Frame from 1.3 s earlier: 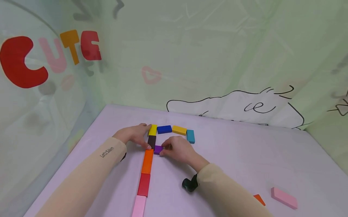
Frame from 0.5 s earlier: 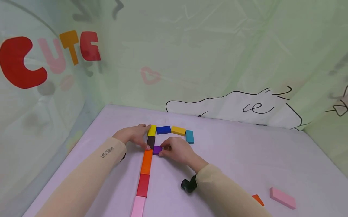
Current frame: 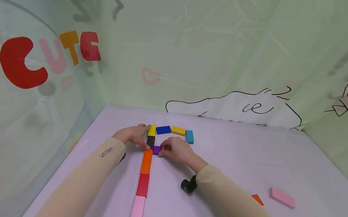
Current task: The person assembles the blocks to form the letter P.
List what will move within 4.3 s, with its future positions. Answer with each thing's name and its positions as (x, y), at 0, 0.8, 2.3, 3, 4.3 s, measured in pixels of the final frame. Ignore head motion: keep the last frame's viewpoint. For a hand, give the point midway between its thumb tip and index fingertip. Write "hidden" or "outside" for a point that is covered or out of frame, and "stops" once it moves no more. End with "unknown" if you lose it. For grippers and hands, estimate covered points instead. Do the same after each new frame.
pink rectangular block: (282, 198) (282, 198) (282, 198) (246, 175) (191, 158)
right hand: (168, 151) (206, 155) (295, 201) (259, 177) (204, 159)

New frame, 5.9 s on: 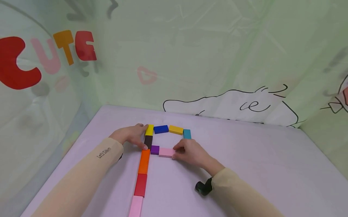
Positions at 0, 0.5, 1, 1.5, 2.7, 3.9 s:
orange rectangular block: hidden hidden hidden hidden (249, 201) (231, 180)
right hand: (181, 153) (181, 153) (180, 153) (182, 152) (261, 202) (242, 184)

